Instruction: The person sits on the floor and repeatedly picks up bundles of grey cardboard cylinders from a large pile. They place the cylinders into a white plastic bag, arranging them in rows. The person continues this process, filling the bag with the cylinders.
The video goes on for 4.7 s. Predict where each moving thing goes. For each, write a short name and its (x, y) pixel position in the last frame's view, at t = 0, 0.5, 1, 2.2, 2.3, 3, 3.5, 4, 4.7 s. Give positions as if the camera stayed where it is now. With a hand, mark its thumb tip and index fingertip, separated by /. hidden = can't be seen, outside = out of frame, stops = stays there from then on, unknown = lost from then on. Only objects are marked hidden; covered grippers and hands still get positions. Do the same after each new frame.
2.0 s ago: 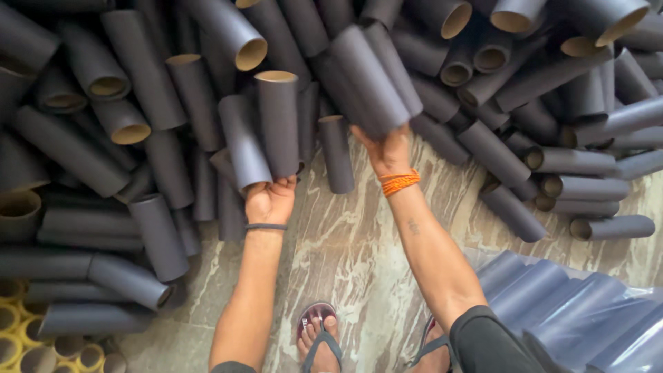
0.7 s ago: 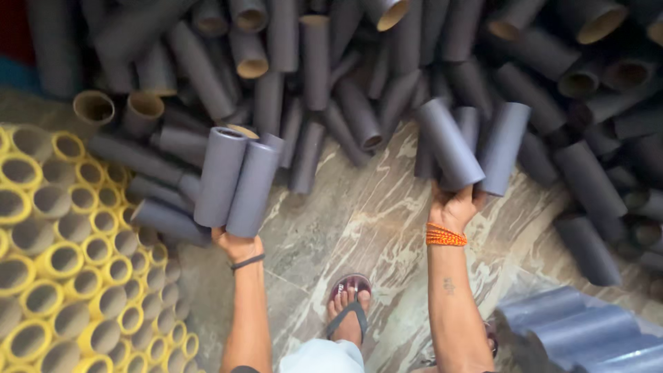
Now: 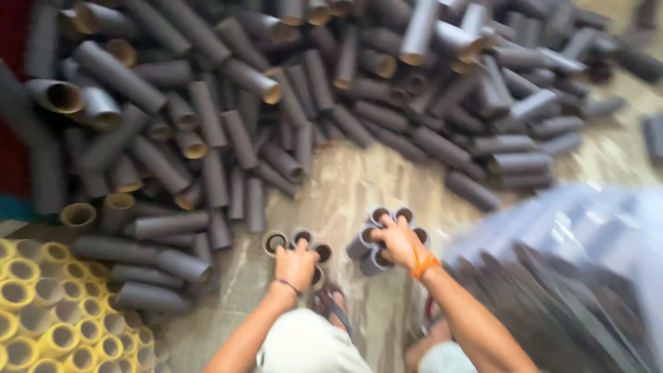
bundle of grey cardboard tubes: (297, 254) (605, 319) outside outside stops
bundle of grey cardboard tubes: (385, 238) outside outside outside stops
translucent white plastic bag: (559, 280) (559, 280) (559, 280) (603, 254) (610, 277) (628, 280) (609, 251) (594, 238) (587, 234)
left hand: (310, 264)/(312, 264) (564, 360)/(572, 347) outside (624, 240)/(623, 222) (620, 276)/(623, 248) outside outside outside outside
right hand: (386, 254)/(369, 242) outside outside outside outside outside outside outside outside

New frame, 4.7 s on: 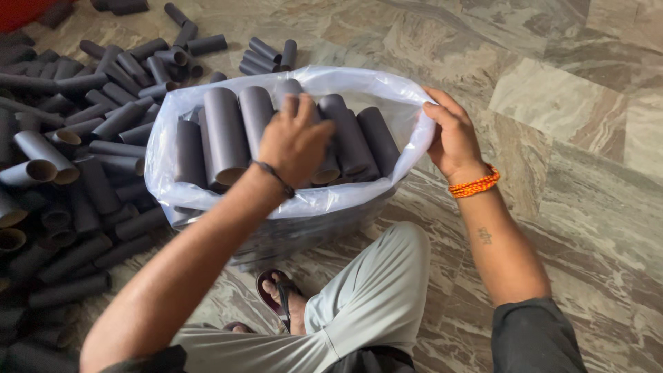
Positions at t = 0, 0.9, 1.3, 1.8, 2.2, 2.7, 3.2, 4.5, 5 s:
translucent white plastic bag: (290, 161) (292, 221) stops
bundle of grey cardboard tubes: hidden hidden hidden (5, 288) (27, 282) (86, 329) (155, 351) outside outside
bundle of grey cardboard tubes: hidden hidden hidden hidden hidden (68, 288) (183, 263) (243, 325) (225, 332)
left hand: (324, 148)/(329, 141) (108, 357)/(95, 353) outside/(76, 372) (13, 287)/outside (24, 272)/outside (81, 321)/(55, 328) (138, 363)/(115, 372) outside outside
right hand: (427, 109)/(417, 89) (206, 295)/(193, 282) (190, 297)/(176, 288) (29, 241)/outside (53, 232)/(59, 222) (87, 284)/(48, 276) (194, 255)/(186, 250) (253, 322)/(252, 330) (243, 331)/(237, 339)

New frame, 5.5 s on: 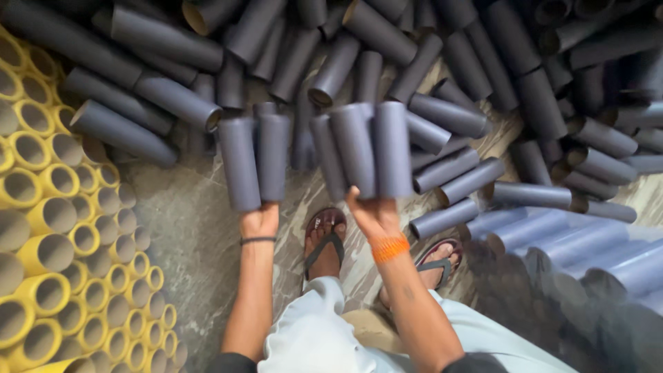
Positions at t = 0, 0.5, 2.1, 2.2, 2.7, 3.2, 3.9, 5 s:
translucent white plastic bag: (575, 285) (575, 285) (575, 285) (575, 285) (575, 285) outside outside outside
bundle of grey cardboard tubes: (254, 159) (277, 140) hidden hidden outside outside stops
bundle of grey cardboard tubes: (363, 150) (367, 84) outside outside outside outside stops
left hand: (246, 186)/(250, 175) (281, 170)/(284, 165) outside unknown
right hand: (389, 177)/(377, 168) (352, 135)/(374, 114) outside outside outside outside outside outside

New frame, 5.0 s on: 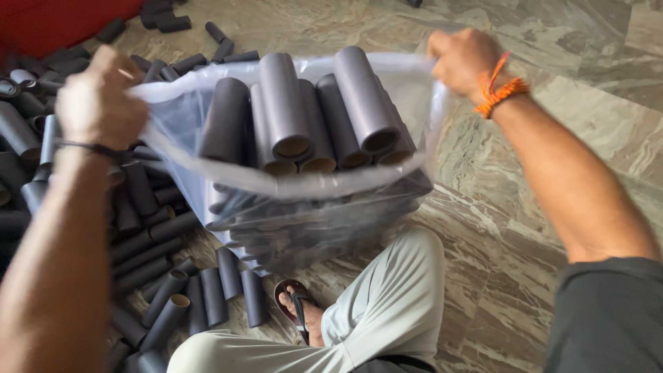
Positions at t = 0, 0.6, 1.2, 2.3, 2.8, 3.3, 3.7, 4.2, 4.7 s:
translucent white plastic bag: (300, 161) (291, 138) (308, 136) (318, 164) (314, 177) (321, 215) stops
bundle of grey cardboard tubes: (255, 298) (255, 298) (255, 298) (255, 298) (255, 298) (255, 298) (255, 298) (277, 275) (248, 294)
left hand: (129, 93)/(128, 75) (151, 108)/(114, 72) (394, 98)/(420, 82) (157, 165)/(155, 160) (114, 175)/(107, 168) (47, 330)/(29, 325) outside outside outside
right hand: (424, 75)/(421, 65) (506, 49)/(509, 38) (485, 35)/(484, 18) (268, 139)/(236, 112) (164, 183)/(153, 146) (205, 327)/(177, 275) (295, 328)/(281, 294) (283, 289)/(279, 293) (266, 280)/(266, 275)

